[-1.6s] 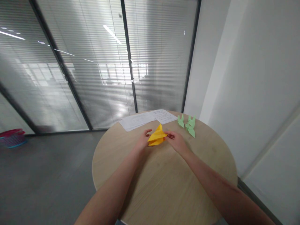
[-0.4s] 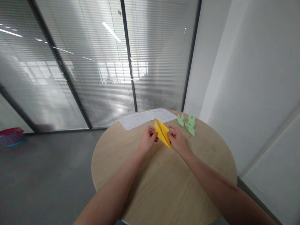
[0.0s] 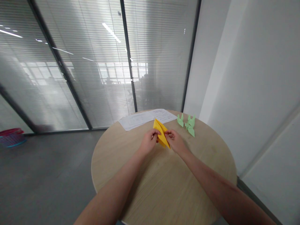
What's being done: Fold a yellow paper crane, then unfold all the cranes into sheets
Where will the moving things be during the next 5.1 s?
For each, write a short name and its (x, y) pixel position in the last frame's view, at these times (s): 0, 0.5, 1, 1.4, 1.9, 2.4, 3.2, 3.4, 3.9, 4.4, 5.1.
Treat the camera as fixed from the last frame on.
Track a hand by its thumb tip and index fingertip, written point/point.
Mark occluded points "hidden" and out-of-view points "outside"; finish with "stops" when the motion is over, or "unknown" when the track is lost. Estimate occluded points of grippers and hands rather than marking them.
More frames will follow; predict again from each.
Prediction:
yellow origami paper: (162, 133) (161, 132) (162, 131) (163, 131) (162, 131) (164, 135) (161, 133) (162, 134) (159, 137) (160, 137) (158, 139)
left hand: (157, 135)/(160, 135) (156, 138)/(162, 138) (158, 138)/(164, 137) (156, 136)/(160, 135) (156, 137)/(161, 137) (155, 138)/(159, 137) (155, 136)/(155, 136) (152, 134)/(153, 135) (151, 132)/(150, 124) (148, 130)/(153, 128) (149, 135)/(149, 134)
right hand: (165, 135)/(165, 134) (164, 138)/(165, 136) (170, 134)/(168, 135) (172, 133)/(171, 134) (171, 133)/(170, 130) (169, 133)/(169, 134) (166, 134)/(166, 134) unknown

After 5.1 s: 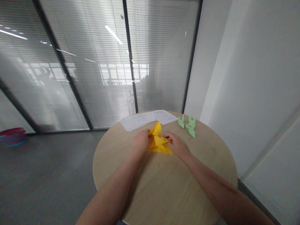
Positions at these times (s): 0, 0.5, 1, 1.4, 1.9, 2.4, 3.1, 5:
left hand: (150, 135)/(150, 134) (148, 132)/(150, 137) (148, 132)/(151, 136) (148, 132)/(150, 136) (150, 129)/(151, 129) (153, 129)/(156, 129) (148, 124)/(151, 126) (150, 128)/(150, 129)
right hand: (168, 142)/(163, 139) (170, 133)/(169, 136) (171, 132)/(170, 135) (172, 132)/(171, 134) (171, 135)/(167, 133) (170, 138)/(165, 135) (174, 136)/(169, 132) (175, 129)/(172, 128)

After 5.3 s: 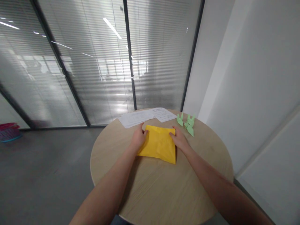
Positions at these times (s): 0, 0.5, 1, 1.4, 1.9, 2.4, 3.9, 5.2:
yellow origami paper: (158, 144) (159, 147) (158, 146) (159, 146) (153, 144) (143, 143) (114, 131) (116, 131)
left hand: (147, 131)/(144, 123) (156, 141)/(156, 140) (156, 139)/(152, 134) (153, 138)/(148, 133) (143, 138)/(139, 134) (153, 145)/(150, 142) (137, 135)/(137, 135) (159, 142)/(159, 137)
right hand: (171, 132)/(172, 126) (161, 144)/(162, 138) (161, 143)/(163, 136) (164, 141)/(167, 134) (164, 141)/(165, 136) (165, 142)/(163, 136) (165, 141)/(164, 138) (192, 126)/(192, 126)

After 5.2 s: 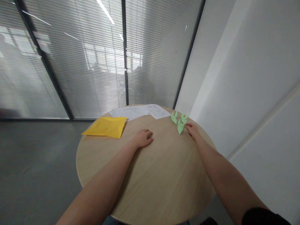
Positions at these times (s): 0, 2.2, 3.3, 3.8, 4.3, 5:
green paper crane: (180, 126) (166, 144) (159, 143) (159, 136) (159, 135) (158, 134)
left hand: (152, 139)/(152, 134) (159, 132)/(160, 136) (155, 130)/(156, 131) (152, 129)/(153, 130) (157, 133)/(157, 131) unknown
right hand: (185, 125)/(184, 125) (166, 139)/(165, 138) (163, 138)/(165, 140) (165, 134)/(166, 135) (163, 135)/(164, 136) (162, 135)/(161, 133)

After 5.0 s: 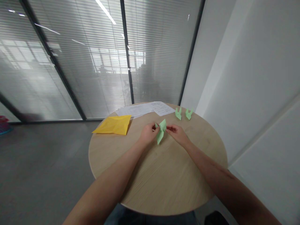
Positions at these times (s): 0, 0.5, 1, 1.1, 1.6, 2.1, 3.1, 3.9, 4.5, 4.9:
green paper crane: (161, 130) (162, 130) (162, 131) (162, 131) (162, 130) (163, 130) (162, 128) (156, 121) (162, 127) (163, 129)
right hand: (165, 131)/(165, 128) (166, 130)/(166, 128) (165, 130)/(165, 127) (165, 130)/(165, 127) (166, 130)/(166, 130) (165, 129)/(168, 130) (169, 126)/(167, 126) (167, 126)/(167, 128) (169, 125)/(169, 124) (164, 129)/(164, 127)

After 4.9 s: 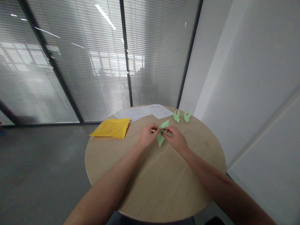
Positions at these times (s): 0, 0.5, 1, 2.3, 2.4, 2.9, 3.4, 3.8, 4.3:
left hand: (160, 129)/(159, 131) (158, 127)/(154, 129) (160, 129)/(159, 131) (152, 124)/(148, 123) (156, 126)/(154, 128) (158, 129)/(156, 129) (159, 130)/(155, 129) (161, 131)/(158, 130) (160, 135)/(159, 132)

